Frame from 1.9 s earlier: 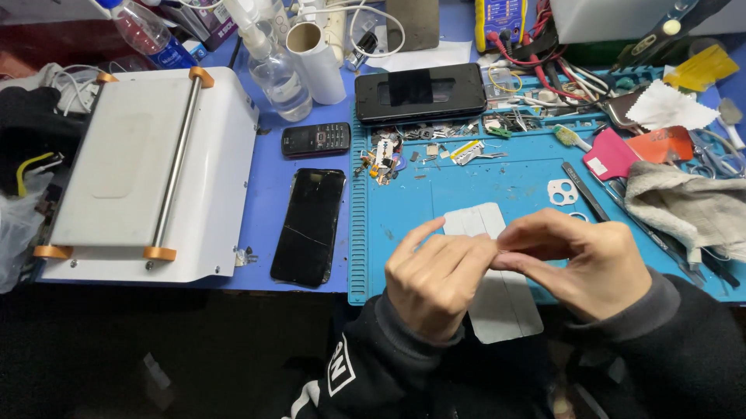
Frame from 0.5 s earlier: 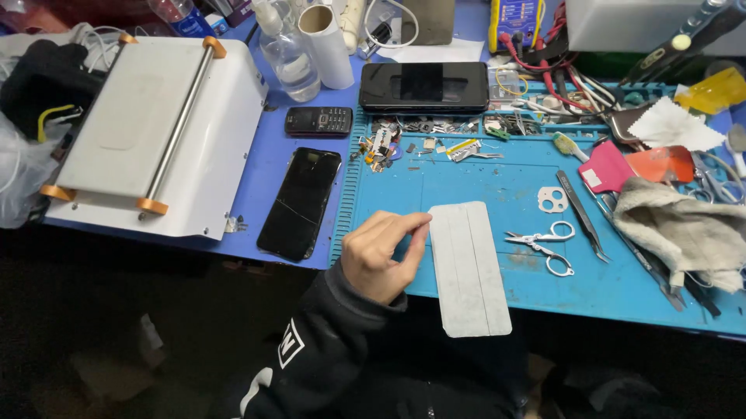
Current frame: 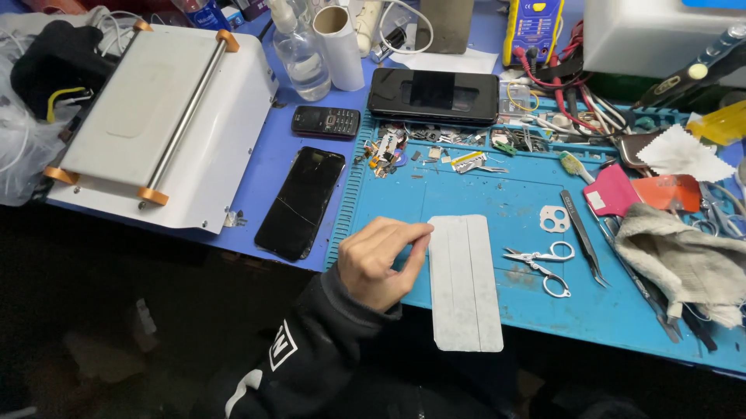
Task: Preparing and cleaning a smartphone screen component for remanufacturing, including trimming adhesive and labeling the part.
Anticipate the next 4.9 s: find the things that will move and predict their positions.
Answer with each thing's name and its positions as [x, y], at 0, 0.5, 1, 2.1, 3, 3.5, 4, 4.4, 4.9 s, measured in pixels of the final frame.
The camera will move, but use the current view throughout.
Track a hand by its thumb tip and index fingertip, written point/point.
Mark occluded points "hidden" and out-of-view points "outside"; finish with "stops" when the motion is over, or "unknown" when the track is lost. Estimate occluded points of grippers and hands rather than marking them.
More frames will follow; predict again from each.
light gray phone-shaped panel: [465, 283] [465, 283] [460, 275] [503, 295] [470, 271] [443, 263] [445, 276] [450, 277] [452, 277]
gray cleaning rag: [683, 258] [683, 258] [683, 258] [683, 258] [683, 258] [683, 258] [683, 258] [704, 233] outside
left hand: [423, 238]/[426, 228] [424, 301]/[399, 312] [454, 314]/[470, 329] [431, 335]/[427, 339] [394, 218]/[414, 201] [431, 225]/[441, 209] [449, 239]/[455, 230] [453, 241]/[462, 231] [457, 244]/[465, 237]

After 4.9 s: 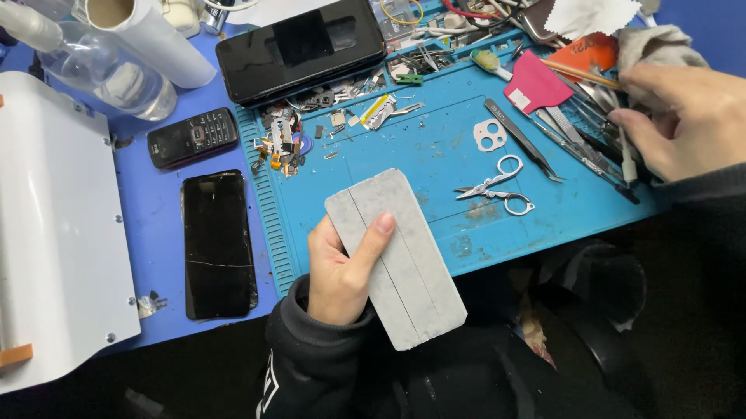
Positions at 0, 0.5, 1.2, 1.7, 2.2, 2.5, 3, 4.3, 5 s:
light gray phone-shaped panel: [395, 260] [394, 265] [388, 266] [388, 262] [380, 266] [377, 275] [377, 281] [375, 286] [376, 292]
metal scalpel: hidden hidden hidden hidden [462, 177] [459, 191] [458, 190] [435, 192] [436, 199]
gray cleaning rag: [659, 52] [640, 63] [640, 63] [640, 63] [640, 63] hidden hidden hidden hidden
left hand: [386, 219]/[392, 203] [381, 221]/[391, 208] [376, 222]/[387, 204] [374, 218]/[383, 195] [366, 216]/[361, 169] [370, 227]/[357, 185] [369, 215]/[364, 191] [372, 215]/[375, 206] [374, 214]/[377, 210]
right hand: [611, 111]/[627, 80] [551, 132]/[572, 121] [600, 155]/[590, 137] unknown

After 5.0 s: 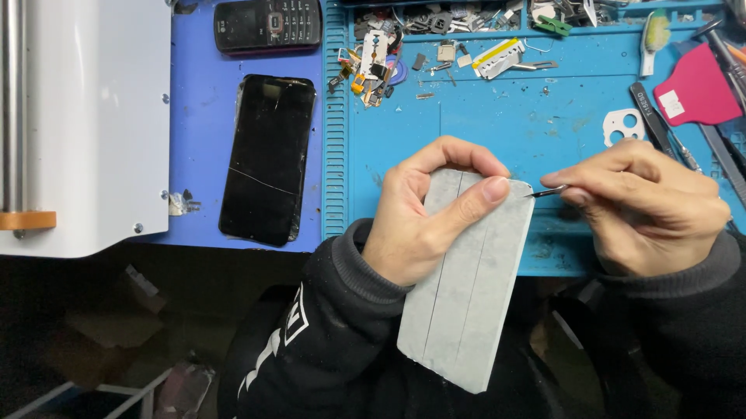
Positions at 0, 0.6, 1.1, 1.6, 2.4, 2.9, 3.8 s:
light gray phone-shaped panel: [466, 279] [465, 276] [462, 277] [465, 276] [465, 274] [456, 269] [455, 262]
metal scalpel: [565, 189] [576, 187] [559, 203] [557, 201] [550, 214] [553, 235] [570, 219]
curly white trimmed strip: hidden hidden [530, 221] [530, 227] [531, 238] [527, 265] [526, 266]
left hand: [501, 189]/[496, 182] [493, 181]/[490, 176] [491, 184]/[488, 178] [493, 181]/[491, 175] [491, 177]/[489, 173] [475, 169]/[476, 166] [463, 159]/[464, 157]
right hand: [566, 184]/[560, 169] [581, 181]/[576, 170] [565, 200]/[550, 185] [567, 197]/[556, 184] [558, 209]/[549, 195] [566, 231]/[549, 216] [574, 230]/[564, 213]

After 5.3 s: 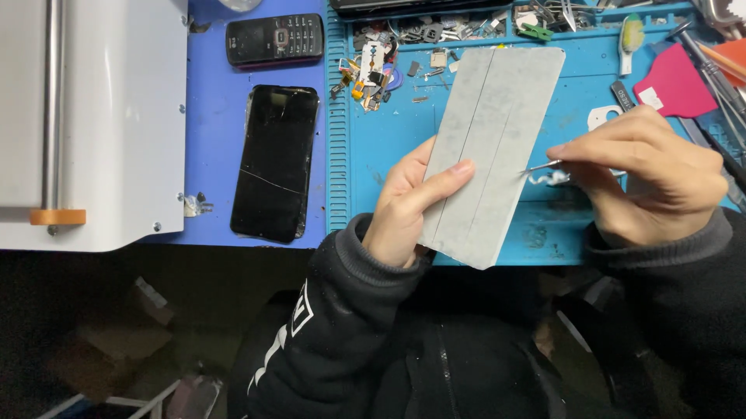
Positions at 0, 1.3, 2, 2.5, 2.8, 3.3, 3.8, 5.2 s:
light gray phone-shaped panel: [491, 157] [486, 155] [487, 156] [479, 149] [482, 150] [470, 140] [460, 131] [393, 119]
metal scalpel: [559, 162] [545, 194] [541, 199] [555, 188] [530, 209] [538, 202] [509, 225] [489, 115]
curly white trimmed strip: [549, 178] [530, 215] [519, 218] [497, 250] [510, 268] [500, 262] [496, 246] [492, 198]
left hand: [460, 169]/[484, 137] [460, 164]/[484, 139] [458, 159]/[480, 137] [452, 155]/[476, 129] [453, 154]/[478, 131] [448, 148]/[475, 128] [440, 143]/[467, 122] [392, 149]/[387, 106]
right hand: [582, 157]/[566, 144] [567, 197]/[536, 181] [556, 203]/[527, 188] [567, 181]/[550, 170] [556, 211]/[521, 196] [558, 197]/[536, 184] [558, 226]/[511, 211] [507, 126]/[485, 109]

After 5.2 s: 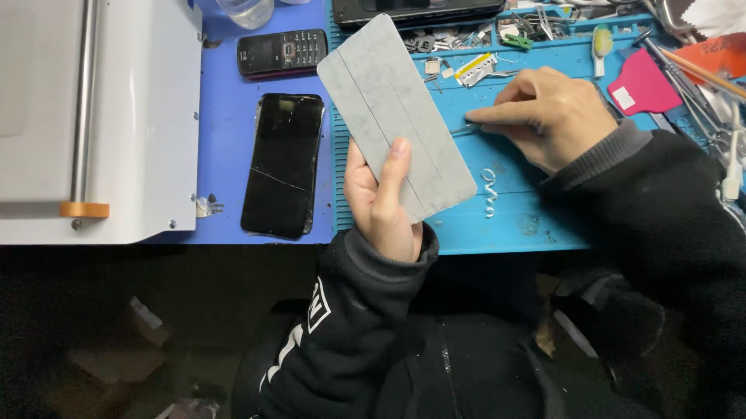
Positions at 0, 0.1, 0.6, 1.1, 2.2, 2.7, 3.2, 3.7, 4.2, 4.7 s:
light gray phone-shaped panel: [396, 119] [396, 120] [418, 115] [453, 126] [471, 130] [454, 220] [454, 239] [454, 239] [464, 251] [492, 252]
metal scalpel: [480, 127] [488, 124] [512, 117] stops
small white plastic piece with camera holes: [587, 120] [587, 120] [587, 120] [587, 120] [587, 120] [587, 120] [587, 120] [587, 120] [574, 164] [557, 220]
left hand: [397, 144]/[391, 109] [396, 147]/[390, 112] [414, 137]/[414, 100] [452, 148]/[454, 117] [459, 144]/[467, 120] [444, 215]/[443, 176] [449, 254]/[460, 218] [429, 304]/[462, 246] [435, 283]/[450, 256] [488, 291]/[509, 274]
right hand: [498, 130]/[477, 115] [513, 136]/[496, 107] [513, 205]/[500, 183] [691, 303]/[673, 288] [668, 344]/[680, 326] [662, 354]/[679, 345] unknown

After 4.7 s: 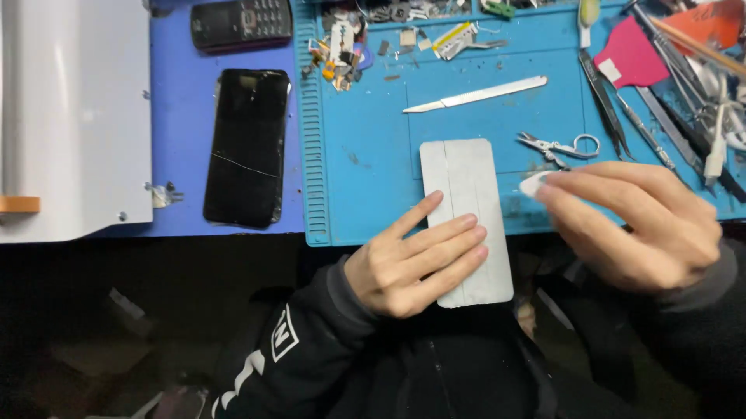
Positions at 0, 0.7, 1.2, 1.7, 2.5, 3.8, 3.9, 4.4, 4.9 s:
small white plastic piece with camera holes: [536, 185] [489, 209] [476, 233] [485, 189] [497, 183] [477, 168] [463, 240] [455, 225] [452, 199]
left hand: [461, 263]/[483, 246] [444, 251]/[462, 234] [441, 251]/[456, 235] [443, 245]/[435, 255] [444, 244]/[433, 256] [437, 245]/[428, 256] [438, 249]/[430, 257] [426, 252]/[429, 240] [428, 247]/[425, 240]
right hand: [560, 196]/[543, 181] [520, 232]/[488, 212] [510, 254]/[476, 226] [504, 231]/[480, 202] [513, 237]/[487, 211] [497, 207]/[470, 192] [495, 223]/[466, 205] [486, 218]/[460, 205] [485, 214]/[452, 198]

